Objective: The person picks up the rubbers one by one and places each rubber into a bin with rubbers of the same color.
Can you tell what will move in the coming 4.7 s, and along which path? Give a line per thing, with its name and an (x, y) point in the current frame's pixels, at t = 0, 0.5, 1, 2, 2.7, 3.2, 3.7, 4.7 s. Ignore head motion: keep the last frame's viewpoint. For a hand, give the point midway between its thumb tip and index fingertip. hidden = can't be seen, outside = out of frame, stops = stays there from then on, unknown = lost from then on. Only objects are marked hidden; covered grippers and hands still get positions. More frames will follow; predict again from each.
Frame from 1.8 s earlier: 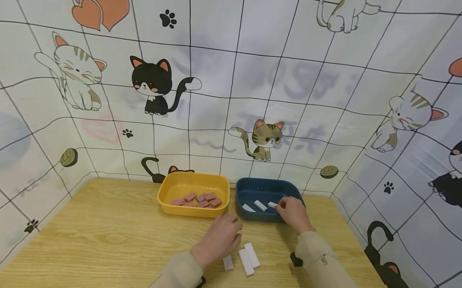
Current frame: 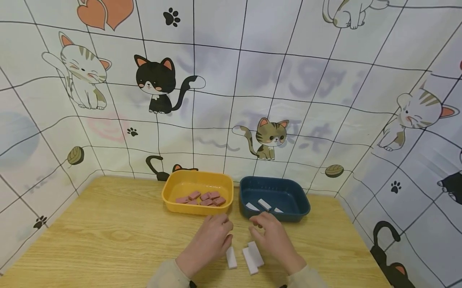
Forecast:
white rectangular rubber: (231, 258) (231, 258) (231, 258) (230, 257) (233, 254) (244, 237) (258, 219) (283, 204)
left hand: (234, 235) (230, 238) (226, 242) (225, 244) (226, 243) (229, 243) (237, 238) (251, 234)
right hand: (253, 225) (245, 245) (238, 259) (235, 269) (241, 263) (252, 246) (267, 227) (290, 210)

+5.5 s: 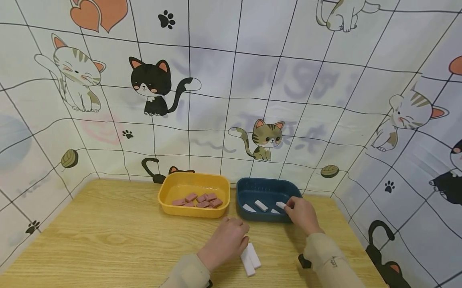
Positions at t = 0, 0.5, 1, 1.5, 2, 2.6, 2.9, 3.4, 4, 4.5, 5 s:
white rectangular rubber: (253, 255) (253, 255) (253, 255) (253, 255) (253, 255) (253, 255) (254, 255) (253, 254) (254, 252) (255, 240) (257, 218)
left hand: (249, 238) (246, 239) (244, 239) (243, 239) (242, 244) (242, 250) (242, 251) (240, 251) (240, 250) (239, 248) (241, 245)
right hand: (290, 209) (291, 211) (281, 218) (267, 234) (260, 246) (254, 260) (255, 259) (258, 260) (263, 261) (265, 246) (267, 225)

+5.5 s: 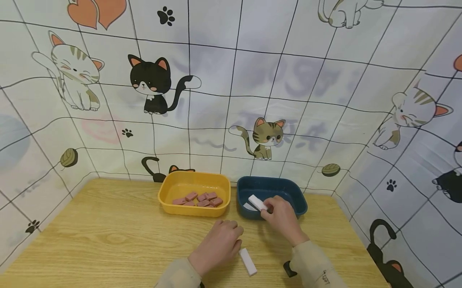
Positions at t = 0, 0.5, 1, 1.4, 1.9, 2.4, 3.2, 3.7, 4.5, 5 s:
right hand: (266, 209) (265, 205) (263, 202) (266, 204) (270, 211) (270, 221) (259, 252) (253, 272) (253, 272) (259, 266)

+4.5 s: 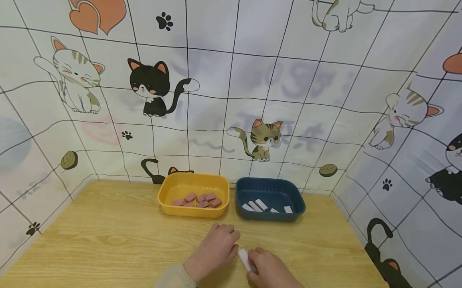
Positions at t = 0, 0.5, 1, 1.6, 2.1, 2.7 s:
white rectangular rubber: (245, 260) (249, 256) (258, 238) (267, 216) (274, 206) (272, 199)
left hand: (240, 245) (241, 244) (245, 239) (247, 236) (250, 233) (252, 231)
right hand: (251, 271) (257, 265) (266, 246) (276, 225) (281, 214) (280, 204)

